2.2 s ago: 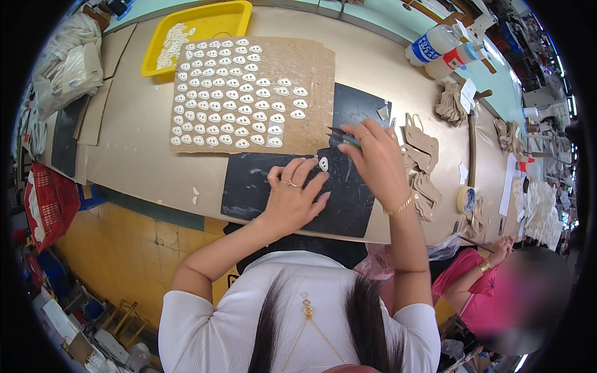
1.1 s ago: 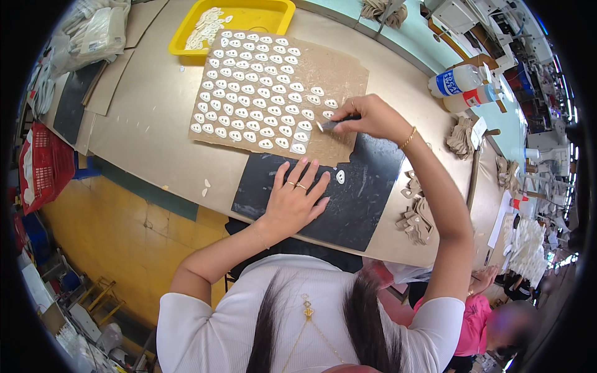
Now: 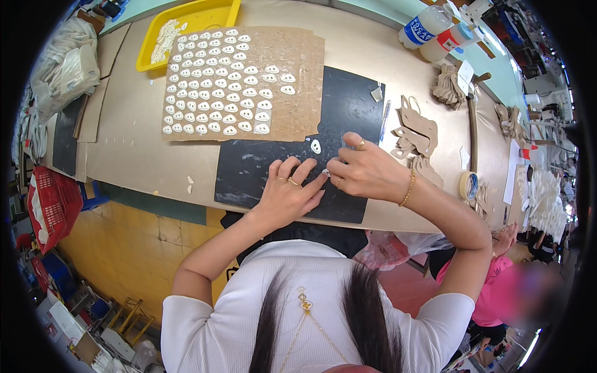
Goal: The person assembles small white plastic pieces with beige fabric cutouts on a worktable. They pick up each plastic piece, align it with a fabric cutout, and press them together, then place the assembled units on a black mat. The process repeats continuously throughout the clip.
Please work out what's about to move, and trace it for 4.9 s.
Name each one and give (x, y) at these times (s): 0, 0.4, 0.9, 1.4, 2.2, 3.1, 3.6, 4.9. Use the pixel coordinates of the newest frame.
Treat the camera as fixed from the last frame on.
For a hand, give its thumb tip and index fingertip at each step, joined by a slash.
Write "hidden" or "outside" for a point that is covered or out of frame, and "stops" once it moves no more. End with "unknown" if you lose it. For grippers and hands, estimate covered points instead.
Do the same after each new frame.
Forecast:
white two-hole plastic piece: (315, 146) (315, 146) (315, 147) (334, 152) (331, 160) stops
white two-hole plastic piece: (287, 90) (287, 90) (287, 90) (287, 90) (287, 90) (287, 90) (290, 92) (333, 145)
left hand: (317, 193)/(324, 176) (323, 194)/(326, 174) (308, 182)/(309, 162) (315, 181)/(319, 161) (327, 176)/(330, 152) (304, 173)/(300, 146) (304, 173)/(298, 148) (310, 179)/(316, 156)
right hand: (341, 178)/(346, 177) (347, 148)/(349, 149) (335, 143)/(339, 146) (346, 156)/(352, 159) (348, 130)/(353, 115) (302, 78)/(309, 84) (303, 85)/(306, 86) (349, 146)/(354, 148)

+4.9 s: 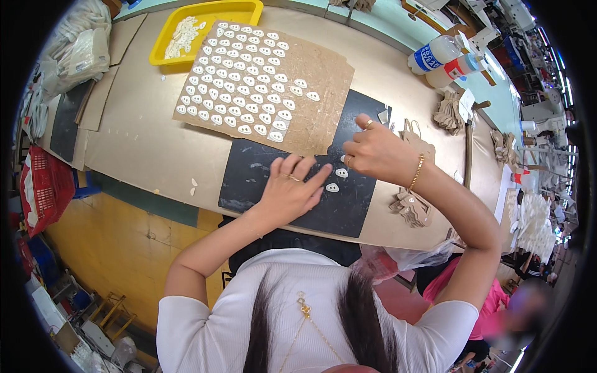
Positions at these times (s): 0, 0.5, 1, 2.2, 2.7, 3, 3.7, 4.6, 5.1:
blue and green thread snips: hidden hidden (330, 97) (325, 123) (319, 94) (317, 94) (357, 135) (355, 111) (364, 116)
white two-hole plastic piece: (313, 96) (313, 96) (313, 96) (313, 96) (313, 96) (311, 100) (348, 140) (344, 149) (345, 148)
left hand: (317, 190)/(326, 168) (333, 184)/(339, 165) (340, 184)/(341, 162) (301, 183)/(302, 160) (301, 182)/(302, 159) (302, 182)/(302, 159) (298, 182)/(296, 159) (335, 168)/(340, 150) (311, 174)/(314, 154)
right hand: (357, 161)/(361, 163) (352, 156)/(356, 159) (340, 95)/(343, 99) (323, 130)/(321, 123) (327, 99)/(324, 95) (322, 96)/(322, 93) (361, 138)/(359, 134) (352, 117)/(354, 112) (355, 112)/(367, 106)

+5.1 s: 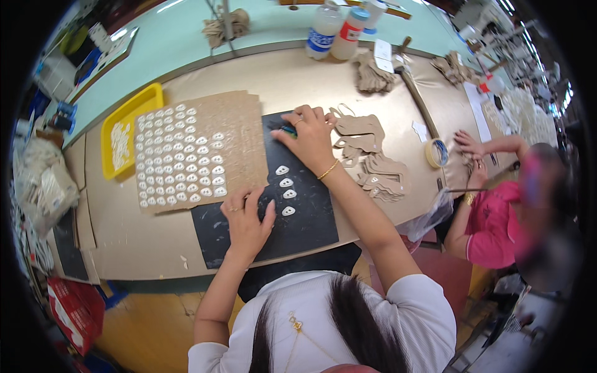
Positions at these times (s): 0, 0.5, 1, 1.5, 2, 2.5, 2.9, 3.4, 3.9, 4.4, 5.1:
beige fabric cutout: (359, 144) (350, 148) (329, 159) (303, 202) (293, 208) (292, 208) (292, 207) (297, 207) (297, 207) (292, 207) (290, 203)
left hand: (271, 205)/(261, 188) (268, 233)/(265, 215) (264, 233)/(262, 213) (275, 237)/(277, 219) (281, 237)/(284, 219) (281, 238)/(285, 218) (281, 237)/(285, 218) (280, 236)/(284, 217) (283, 234)/(286, 217) (286, 237)/(287, 217) (286, 240)/(291, 214)
right hand: (280, 131)/(289, 118) (351, 143)/(354, 140) (328, 156)/(328, 150) (303, 199)/(308, 200) (295, 206)/(300, 205) (294, 207)/(300, 205) (295, 208)/(300, 206) (294, 211)/(299, 207) (300, 208)/(304, 206) (301, 210)/(305, 207) (308, 222)/(297, 210)

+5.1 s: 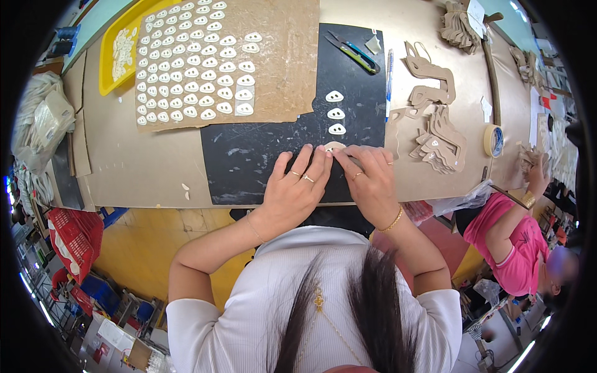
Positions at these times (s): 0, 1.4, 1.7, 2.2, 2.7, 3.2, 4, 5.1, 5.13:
beige fabric cutout: (339, 148) (375, 173) (424, 190) (475, 163) (460, 153) stops
beige fabric cutout: (418, 94) (418, 94) (418, 94) (418, 94) (418, 94) (422, 94) (372, 125) (349, 137) (349, 137)
left hand: (313, 182)/(328, 154) (327, 182)/(345, 166) (353, 205)/(376, 185) (348, 189)/(364, 168) (347, 188)/(366, 169) (346, 188)/(363, 170) (340, 183)/(351, 156) (334, 180)/(333, 147) (334, 180)/(334, 147)
right hand: (346, 168)/(338, 152) (382, 153)/(391, 150) (415, 161)/(417, 153) (465, 150)/(467, 138) (441, 109)/(444, 98) (419, 98)/(423, 93) (371, 123)/(371, 121) (348, 132)/(351, 134) (348, 132)/(351, 134)

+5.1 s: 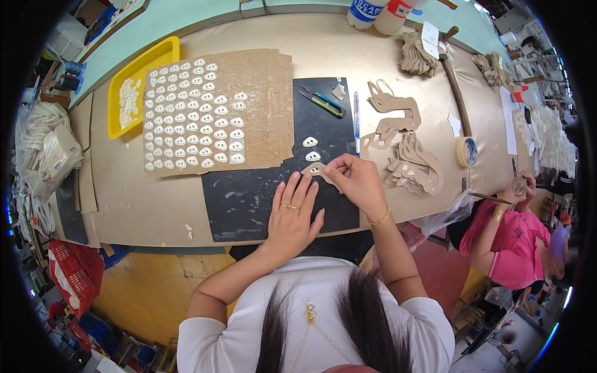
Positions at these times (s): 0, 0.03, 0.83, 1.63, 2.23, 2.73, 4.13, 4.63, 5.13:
beige fabric cutout: (326, 173) (326, 173) (325, 168) (325, 168) (318, 163) (327, 168) (417, 153) (415, 161) (415, 161)
left hand: (319, 212)/(315, 183) (319, 212)/(315, 183) (320, 201)/(318, 172) (320, 202)/(318, 174) (319, 195)/(320, 170) (317, 194)/(322, 171) (328, 219)/(327, 187) (329, 219)/(331, 188) (331, 219)/(335, 191)
right hand: (326, 168)/(330, 170) (326, 168)/(330, 170) (324, 168)/(332, 168) (323, 163)/(333, 168) (321, 162)/(331, 161) (332, 152)/(338, 148) (420, 158)/(416, 149) (418, 139)/(422, 132) (392, 121)/(395, 116)

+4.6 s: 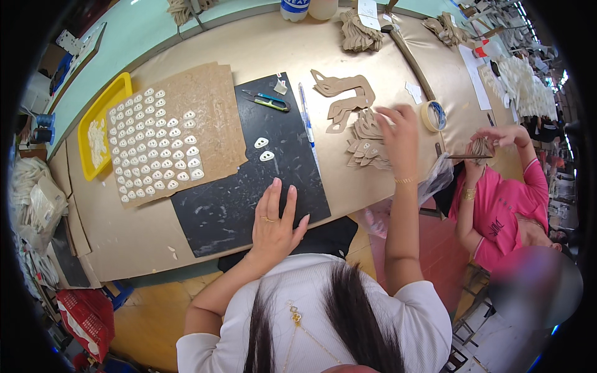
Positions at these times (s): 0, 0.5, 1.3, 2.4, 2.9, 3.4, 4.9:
beige fabric cutout: (339, 107) (341, 112) (278, 156) (278, 156) (277, 156) (278, 157) (318, 172)
left hand: (303, 217)/(293, 186) (305, 217)/(299, 188) (285, 201)/(273, 175) (280, 189)/(275, 162) (279, 188)/(275, 162) (281, 191)/(276, 161) (295, 205)/(292, 180)
right hand: (377, 117)/(379, 109) (346, 106)/(348, 100) (280, 155)/(286, 154) (280, 157)/(286, 154) (280, 154)/(287, 154) (277, 152)/(287, 155) (324, 156)/(336, 157)

